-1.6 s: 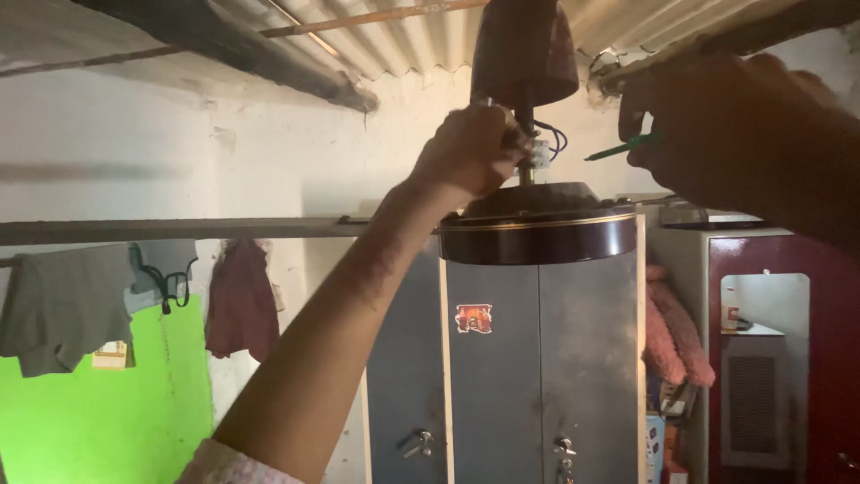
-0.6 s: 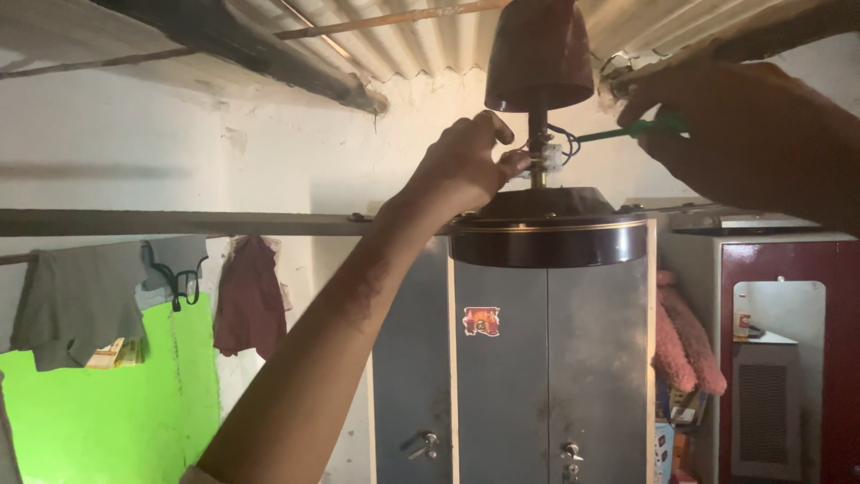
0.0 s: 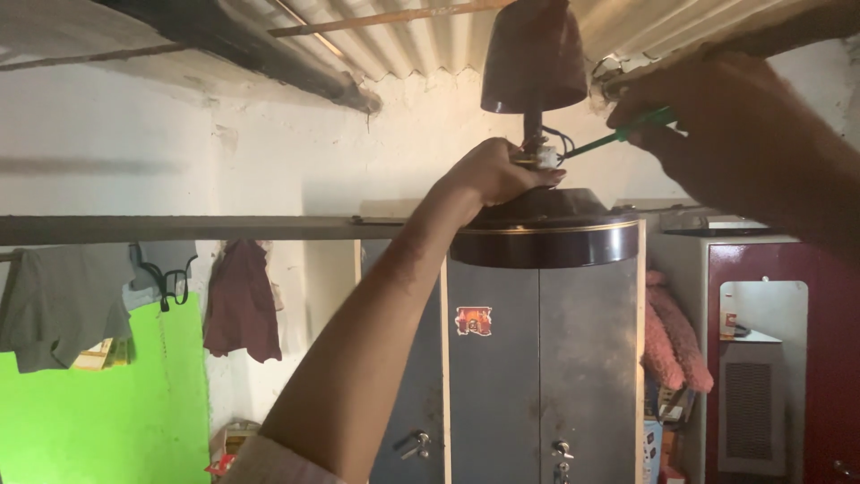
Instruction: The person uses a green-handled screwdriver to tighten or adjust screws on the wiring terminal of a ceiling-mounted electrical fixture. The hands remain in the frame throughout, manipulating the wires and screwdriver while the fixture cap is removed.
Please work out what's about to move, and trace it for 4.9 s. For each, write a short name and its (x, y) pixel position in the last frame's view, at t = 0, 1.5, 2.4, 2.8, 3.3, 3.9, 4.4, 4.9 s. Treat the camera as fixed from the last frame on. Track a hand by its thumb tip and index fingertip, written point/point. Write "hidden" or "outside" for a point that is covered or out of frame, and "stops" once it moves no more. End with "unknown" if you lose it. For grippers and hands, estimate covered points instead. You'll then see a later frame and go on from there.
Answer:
green-handled screwdriver: (622, 133) (568, 150) (556, 155) (551, 156) (581, 157) (580, 163) (568, 152) (594, 154)
left hand: (561, 181)/(540, 182) (547, 175)/(507, 158) (551, 174)/(539, 178) (547, 178)/(524, 177) (554, 173)/(527, 178) (551, 180)/(528, 186) (551, 175)/(532, 178) (553, 175)/(547, 181)
right hand: (633, 133)/(622, 122) (614, 166)/(577, 143) (620, 151)/(599, 139) (622, 160)/(591, 148) (629, 177)/(617, 163) (589, 179)/(576, 180) (621, 167)/(571, 147) (606, 159)/(592, 160)

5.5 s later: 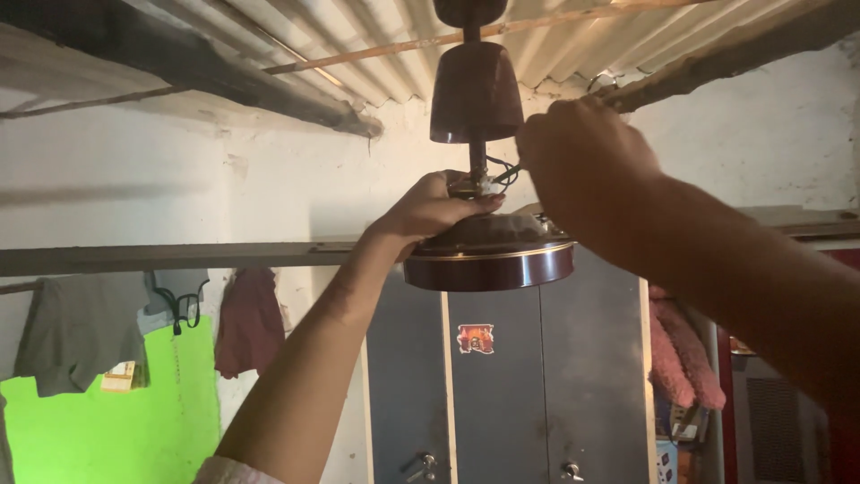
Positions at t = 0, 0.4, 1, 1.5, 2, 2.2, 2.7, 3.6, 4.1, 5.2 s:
green-handled screwdriver: (519, 168) (517, 171) (520, 173) (507, 178) (516, 184) (511, 183) (512, 182) (500, 184) (507, 183) (519, 186)
left hand: (500, 202)/(496, 204) (507, 200)/(494, 208) (508, 198)/(502, 205) (503, 198)/(500, 199) (502, 200)/(499, 204) (500, 198)/(499, 203) (502, 200)/(497, 205) (501, 199)/(498, 200) (506, 201)/(500, 200) (518, 197)/(495, 212)
right hand: (553, 168)/(546, 168) (556, 179)/(549, 179) (555, 182)/(549, 183) (547, 199)/(536, 176) (529, 200)/(535, 191) (529, 194)/(533, 186) (541, 205)/(533, 185) (542, 211)/(546, 185) (508, 182)/(523, 203) (512, 180)/(526, 209)

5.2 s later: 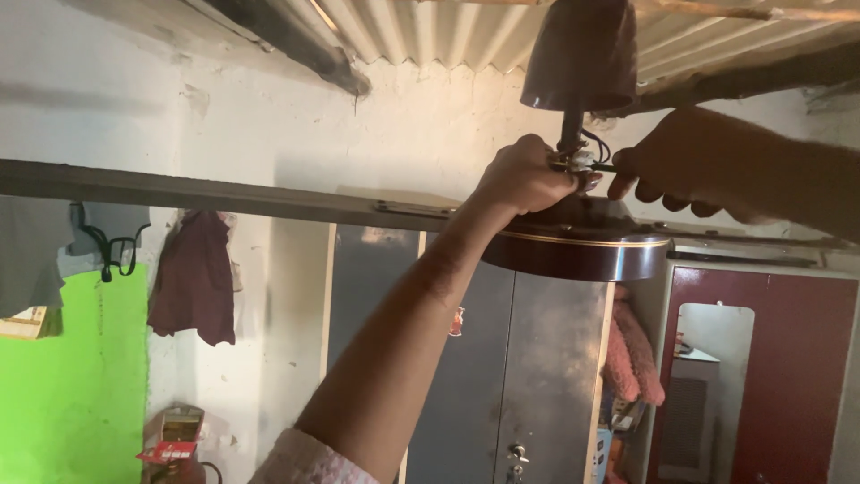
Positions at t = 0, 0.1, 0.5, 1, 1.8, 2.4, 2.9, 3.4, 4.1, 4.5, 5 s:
green-handled screwdriver: (613, 168) (610, 163) (593, 166) (612, 162) (644, 157) (631, 170) (646, 149) (655, 153) (641, 143) (649, 145) (645, 154)
left hand: (595, 179)/(558, 192) (597, 176)/(555, 188) (587, 182)/(557, 179) (600, 157)/(607, 138) (592, 140)/(602, 144) (620, 179)/(627, 160) (632, 162)/(616, 139) (576, 191)/(548, 163) (579, 186)/(563, 158) stops
right hand: (609, 161)/(612, 193) (638, 175)/(631, 192) (651, 183)/(639, 158) (636, 155)/(602, 144) (675, 167)/(721, 168) (698, 186)/(649, 155) (677, 162)/(664, 139) (672, 153)/(669, 139) (674, 152)/(661, 116) (668, 131)/(677, 113) (644, 163)/(658, 146)

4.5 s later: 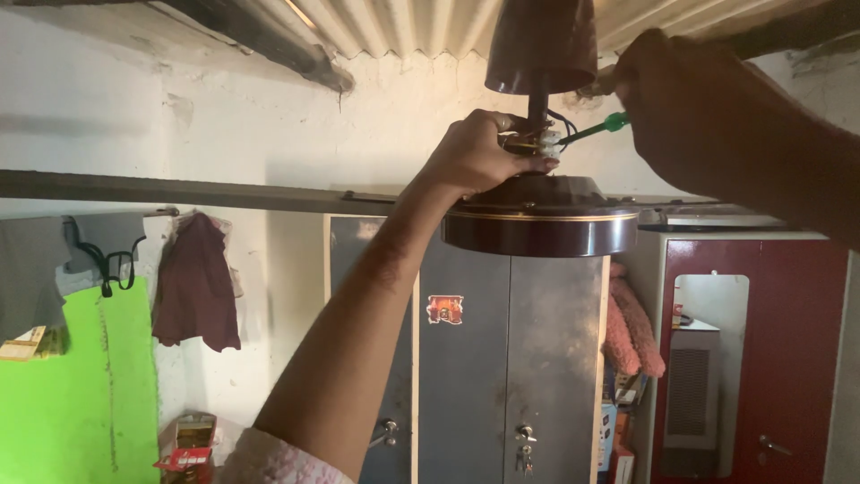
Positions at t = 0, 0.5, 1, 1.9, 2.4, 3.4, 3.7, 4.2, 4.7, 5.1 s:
green-handled screwdriver: (615, 122) (612, 131) (599, 136) (586, 132) (595, 139) (605, 139) (606, 132) (611, 137) (604, 142) (619, 132)
right hand: (631, 106)/(640, 88) (612, 141)/(625, 123) (619, 141)/(642, 156) (611, 129)/(604, 136) (593, 131)/(598, 134) (602, 140)/(590, 136) (610, 148)/(607, 120) (613, 157)/(589, 126) (623, 137)/(628, 159) (620, 156)/(605, 132)

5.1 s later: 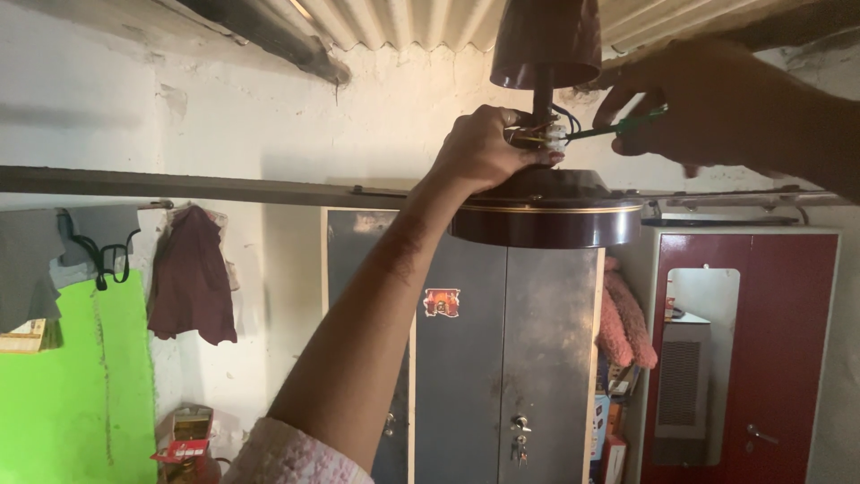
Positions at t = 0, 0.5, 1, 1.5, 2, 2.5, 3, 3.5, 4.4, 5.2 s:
green-handled screwdriver: (621, 126) (611, 132) (615, 126) (620, 125) (619, 121) (620, 121) (622, 124) (625, 127) (629, 129) (654, 124)
left hand: (558, 163)/(533, 139) (556, 163)/(534, 136) (523, 141)/(506, 129) (540, 139)/(537, 127) (525, 132)/(530, 119) (529, 133)/(528, 130) (526, 130)/(528, 122) (524, 135)/(524, 130) (495, 135)/(509, 116) (538, 162)/(522, 118)
right hand: (622, 151)/(606, 127) (624, 134)/(620, 124) (610, 147)/(603, 119) (619, 147)/(608, 128) (623, 136)/(614, 124) (609, 132)/(601, 121) (626, 131)/(632, 120) (625, 139)/(627, 118) (630, 145)/(632, 119) (662, 139)/(675, 123)

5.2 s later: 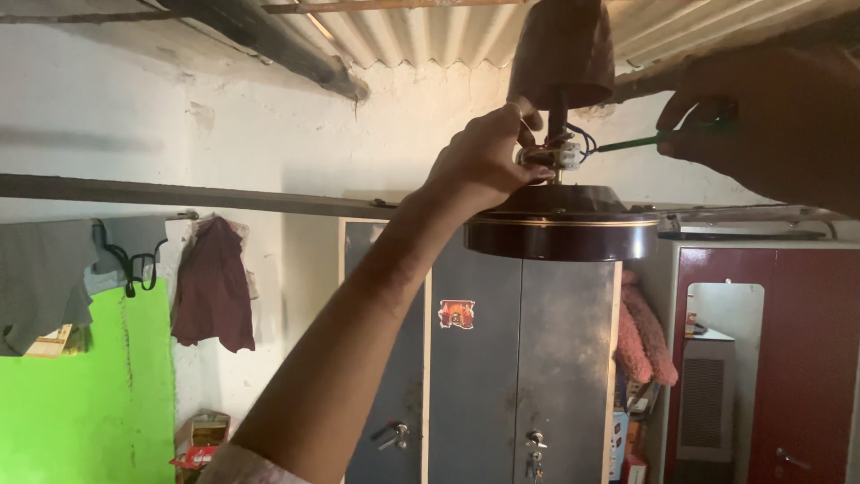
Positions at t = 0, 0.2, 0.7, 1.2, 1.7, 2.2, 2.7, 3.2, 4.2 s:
green-handled screwdriver: (662, 137) (657, 144) (633, 147) (627, 145) (630, 138) (638, 132) (618, 138) (607, 141) (622, 144)
left hand: (547, 174)/(532, 132) (547, 172)/(544, 155) (525, 166)/(533, 148) (523, 168)/(524, 146) (531, 165)/(529, 146) (524, 159)/(526, 143) stops
right hand: (671, 152)/(684, 136) (648, 150)/(654, 130) (647, 153)/(654, 136) (635, 153)/(638, 140) (653, 143)/(635, 129) (662, 134)/(636, 127) (648, 130)/(612, 130) (636, 137)/(609, 135) (638, 151)/(619, 144)

